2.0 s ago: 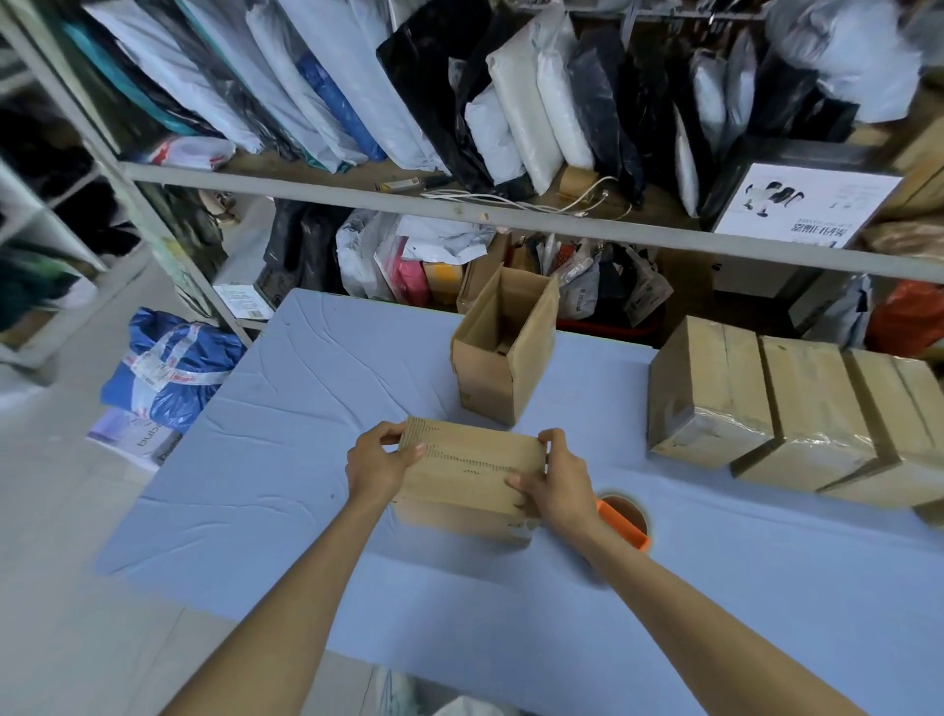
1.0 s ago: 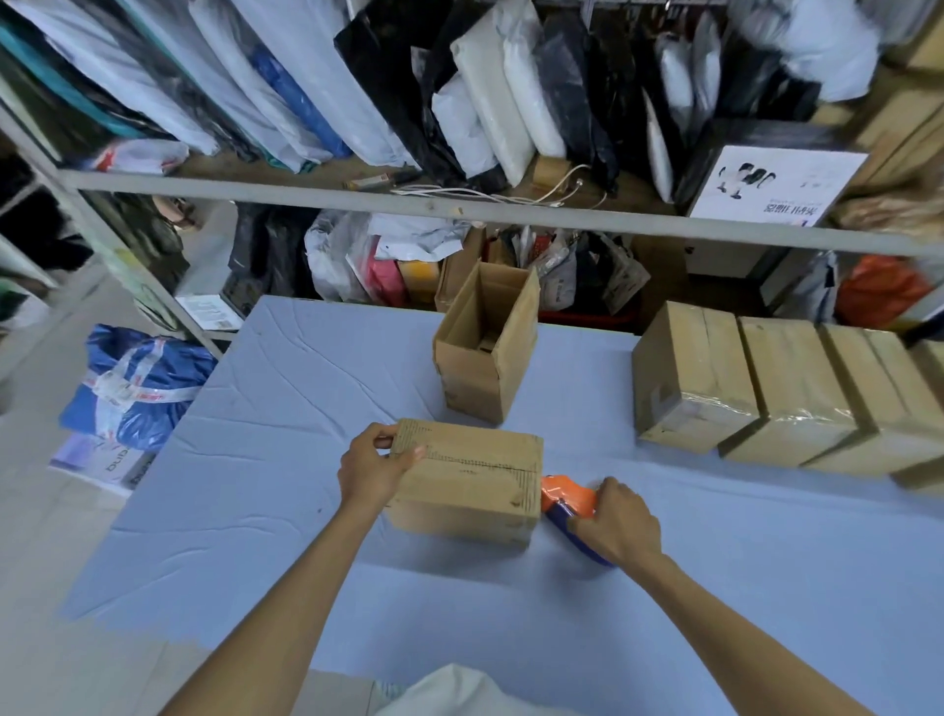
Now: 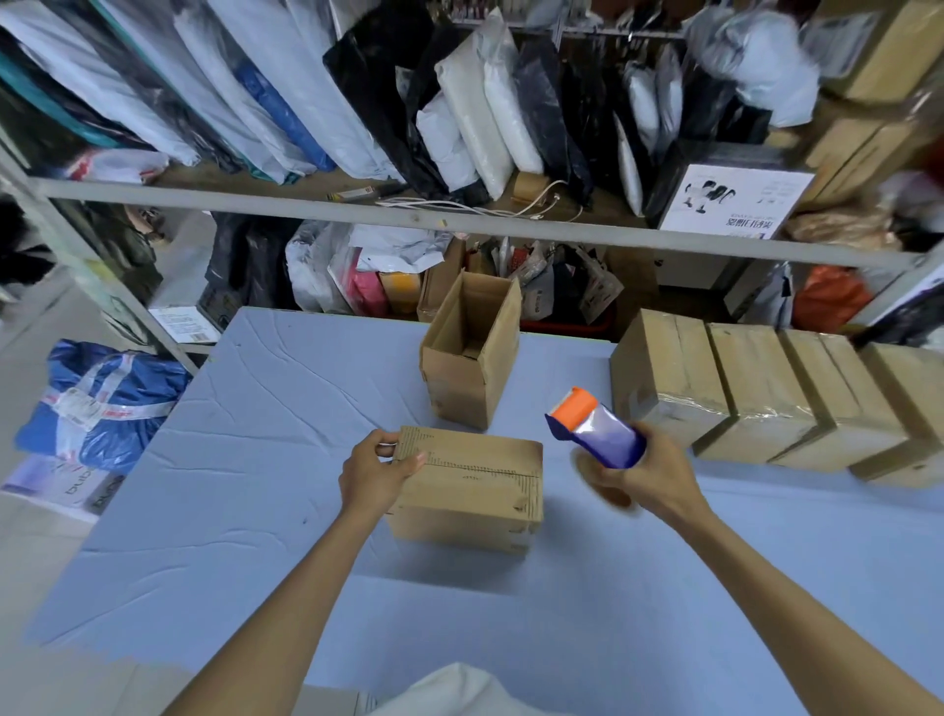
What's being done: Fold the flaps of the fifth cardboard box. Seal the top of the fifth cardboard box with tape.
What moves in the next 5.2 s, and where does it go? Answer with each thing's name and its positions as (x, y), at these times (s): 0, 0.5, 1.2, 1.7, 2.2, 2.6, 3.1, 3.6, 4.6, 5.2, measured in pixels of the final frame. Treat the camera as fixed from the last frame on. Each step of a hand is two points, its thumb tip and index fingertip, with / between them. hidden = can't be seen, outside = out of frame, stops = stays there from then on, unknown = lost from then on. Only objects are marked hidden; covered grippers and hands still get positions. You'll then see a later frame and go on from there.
closed brown cardboard box: (466, 486) (514, 514) stops
orange and blue tape dispenser: (600, 440) (549, 452) (542, 449) (541, 452) (541, 448) (542, 446) (538, 449) (538, 450) (517, 467) (512, 471)
left hand: (424, 450)/(404, 441) (482, 461)/(459, 449) (489, 419)/(495, 426) (496, 453)/(498, 442) (492, 453)/(495, 440) (476, 423)/(492, 436) (491, 435)/(490, 436) (477, 434)/(477, 436) (433, 459)/(437, 468) (421, 476)/(439, 478)
right hand: (585, 468)/(612, 444) (549, 476)/(551, 433) (540, 476)/(543, 423) (541, 475)/(544, 427) (539, 477)/(542, 424) (539, 476)/(542, 423) (536, 479)/(539, 425) (530, 477)/(534, 421) (508, 499)/(514, 440) (518, 497)/(522, 455)

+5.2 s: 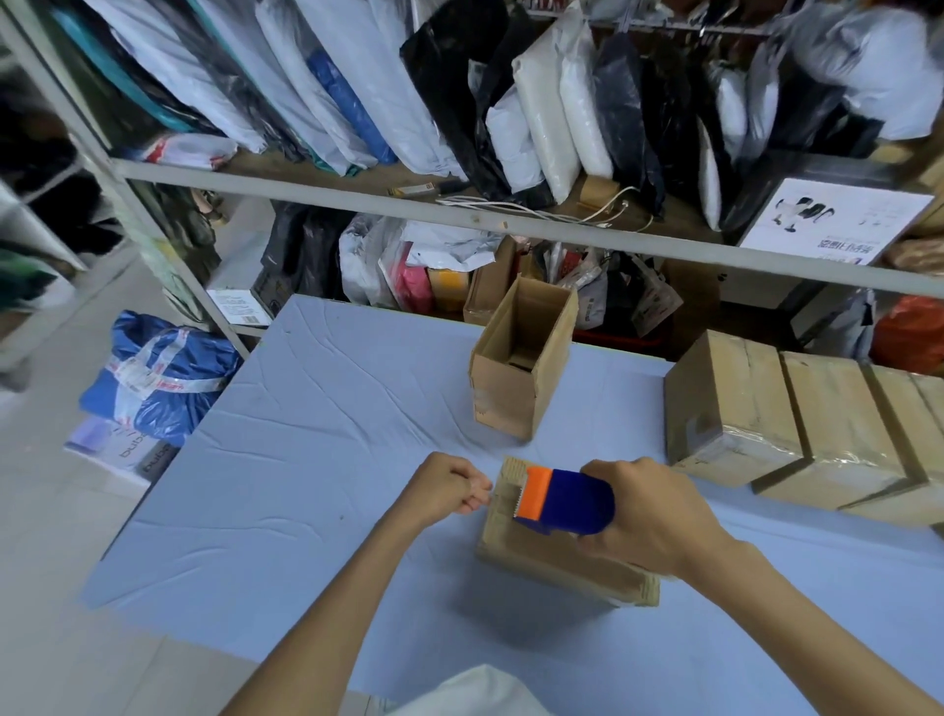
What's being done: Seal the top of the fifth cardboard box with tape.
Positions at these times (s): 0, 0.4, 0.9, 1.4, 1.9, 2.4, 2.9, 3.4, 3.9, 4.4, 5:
closed brown cardboard box: (561, 548) (561, 548) (561, 548) (560, 545) (561, 542) (561, 539) (490, 517) (481, 512) (482, 520) (504, 510) (510, 510)
orange and blue tape dispenser: (571, 503) (564, 501) (567, 502) (562, 500) (622, 515) (619, 519) (525, 496) (508, 489) (511, 490) (601, 505) (658, 528)
left hand: (464, 489)/(483, 493) (479, 491)/(484, 492) (462, 506)/(452, 477) (512, 483)/(495, 478) (504, 488)/(498, 482) (521, 482)/(500, 476) (444, 473)/(427, 465) (412, 447)/(412, 442) (470, 471)/(464, 467) (474, 483)/(476, 468) (472, 481)/(484, 469)
right hand: (571, 528)/(577, 482) (565, 527)/(571, 483) (560, 525)/(568, 477) (539, 522)/(560, 468) (604, 545)/(609, 484) (601, 533)/(615, 484) (510, 510)/(534, 462) (499, 503)/(519, 452) (501, 504)/(518, 455) (587, 533)/(585, 470) (647, 565)/(638, 502)

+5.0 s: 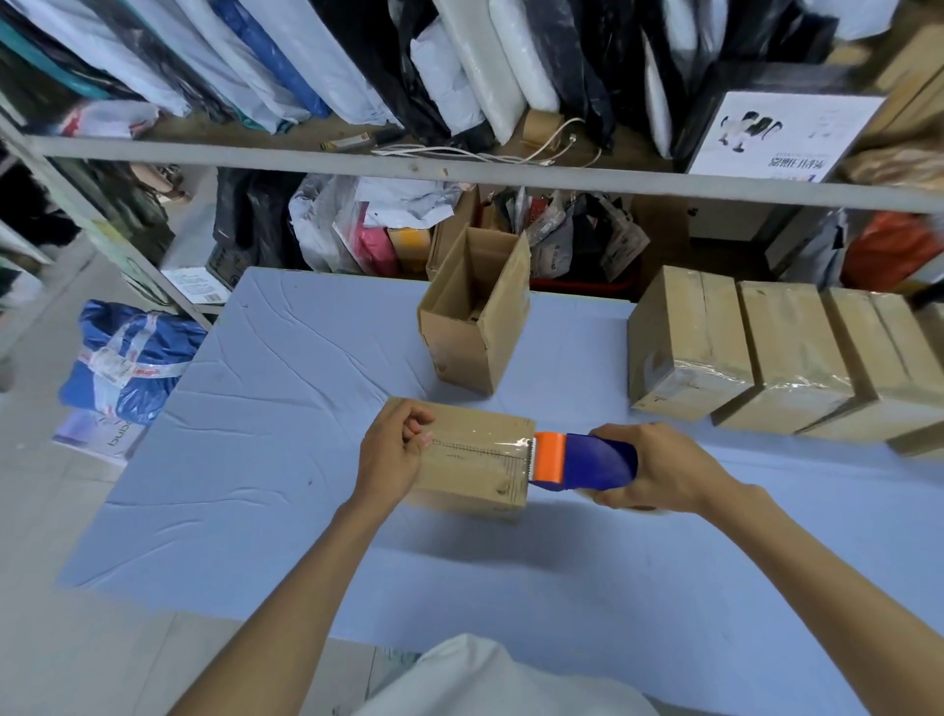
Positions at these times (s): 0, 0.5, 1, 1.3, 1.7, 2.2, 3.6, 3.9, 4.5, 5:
closed brown cardboard box: (460, 461) (441, 457) (405, 448) (407, 446) (403, 446) (405, 451) (424, 455) (423, 453) (426, 457) (431, 457)
orange and blue tape dispenser: (588, 464) (574, 462) (544, 466) (542, 470) (494, 466) (568, 454) (551, 491) stops
left hand: (423, 436)/(432, 424) (488, 446)/(494, 440) (460, 449)/(468, 437) (462, 448)/(469, 438) (467, 442)/(471, 430) (465, 443)/(469, 433) (375, 432)/(355, 423) (377, 430)/(358, 419) (373, 448)/(356, 425) (376, 443)/(349, 412)
right hand: (589, 500)/(583, 442) (569, 493)/(569, 432) (546, 500)/(550, 448) (544, 499)/(558, 460) (514, 472)/(522, 432) (560, 508)/(581, 445) (483, 436)/(504, 446) (481, 425)/(506, 428) (474, 426)/(511, 452) (490, 432)/(512, 458)

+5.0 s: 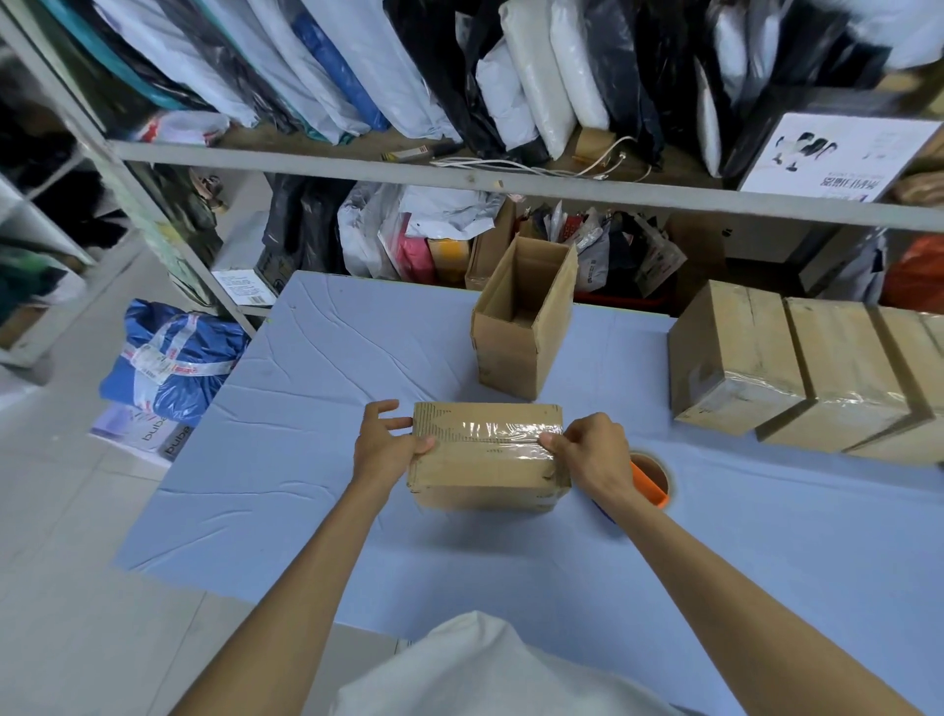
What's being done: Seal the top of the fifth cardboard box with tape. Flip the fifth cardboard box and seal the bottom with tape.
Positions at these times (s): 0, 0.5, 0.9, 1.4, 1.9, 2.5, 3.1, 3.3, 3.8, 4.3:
closed brown cardboard box: (488, 453) (496, 496) (497, 491) (491, 492) (493, 505) (494, 511) (469, 505) (470, 512) stops
orange and blue tape dispenser: (639, 484) (639, 484) (639, 484) (639, 484) (639, 484) (607, 461) (616, 432) (614, 425) (585, 455) (590, 446)
left hand: (431, 439)/(404, 408) (485, 440)/(465, 444) (482, 461)/(454, 449) (470, 471)/(443, 456) (503, 499)/(444, 435) (504, 505)/(445, 436) (489, 492)/(426, 417) (524, 449)/(525, 387) (519, 429)/(533, 421) (520, 436)/(526, 425)
right hand: (544, 433)/(565, 460) (557, 454)/(548, 445) (572, 443)/(572, 439) (514, 488)/(538, 441) (518, 500)/(544, 449) (591, 505)/(619, 480) (619, 477)/(627, 463) (603, 467)/(625, 457) (596, 486)/(596, 435) (573, 479)/(587, 427)

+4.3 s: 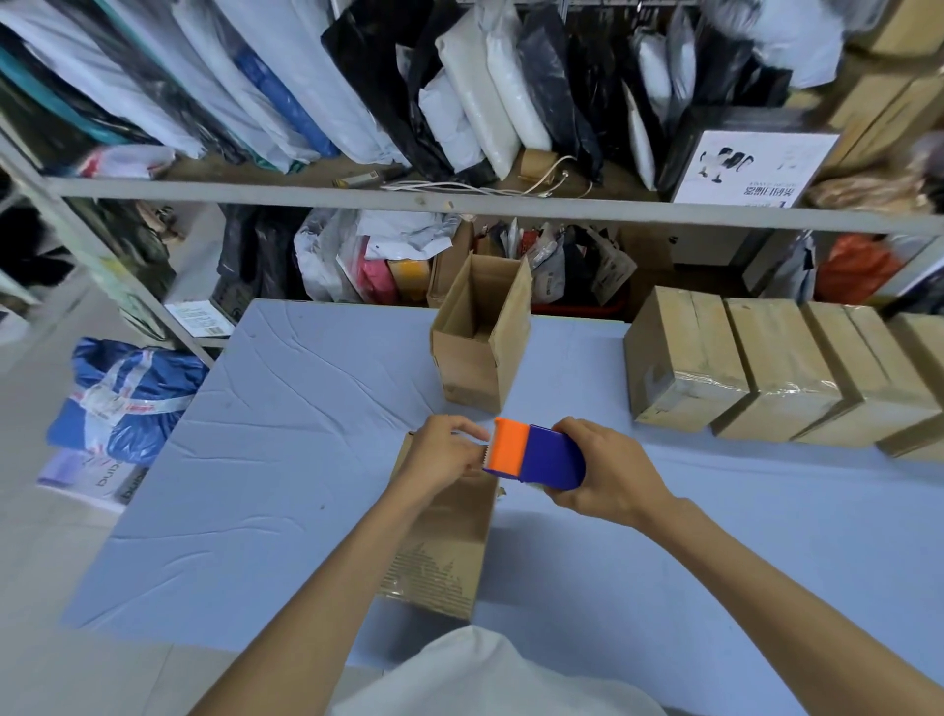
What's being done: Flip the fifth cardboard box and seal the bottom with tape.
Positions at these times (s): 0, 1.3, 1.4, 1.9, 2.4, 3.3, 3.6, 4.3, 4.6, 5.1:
closed brown cardboard box: (443, 531) (443, 531) (443, 531) (443, 531) (443, 531) (441, 526) (442, 527) (440, 528) (439, 524) (480, 527)
orange and blue tape dispenser: (537, 455) (593, 447) (597, 447) (597, 448) (594, 445) (587, 451) (586, 452) (582, 460) (585, 462) (575, 443)
left hand: (482, 450)/(487, 438) (459, 438)/(468, 447) (465, 432)/(473, 436) (484, 435)/(470, 446) (487, 433)/(481, 434) (479, 442)/(481, 445) (476, 447)/(481, 449) (491, 445)/(461, 415) (520, 476)/(454, 425) (513, 462)/(484, 425)
right hand: (535, 488)/(546, 436) (591, 487)/(608, 451) (593, 490)/(609, 452) (595, 488)/(609, 445) (592, 484)/(608, 444) (584, 487)/(595, 442) (582, 488)/(594, 442) (579, 492)/(591, 444) (579, 494)/(597, 451) (576, 469)/(595, 434)

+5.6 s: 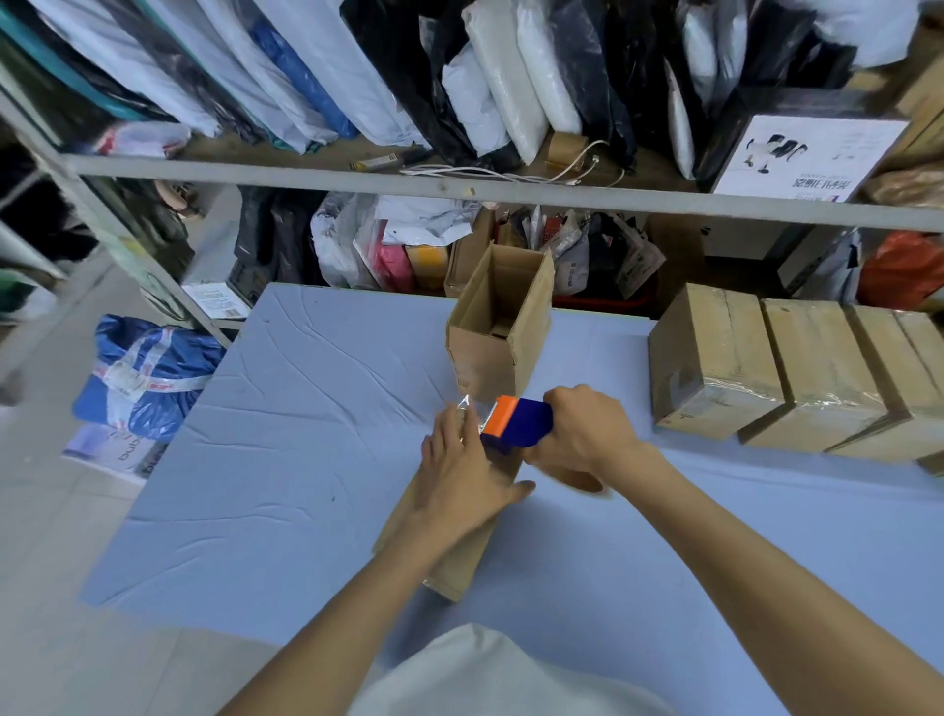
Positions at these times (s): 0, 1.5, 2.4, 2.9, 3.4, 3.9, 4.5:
closed brown cardboard box: (450, 509) (445, 504) (441, 499) (471, 482) (480, 476) stops
orange and blue tape dispenser: (525, 427) (553, 474) (579, 483) (574, 511) stops
left hand: (532, 478)/(468, 401) (515, 471)/(459, 413) (512, 475)/(455, 405) (511, 444)/(437, 377) (443, 404)/(435, 394) (445, 402)/(449, 400) (448, 400)/(445, 407)
right hand: (521, 446)/(540, 400) (558, 475)/(565, 441) (574, 544)/(586, 488) (514, 421)/(531, 400) (528, 420)/(523, 397) (511, 415)/(520, 403) (516, 407)/(520, 412)

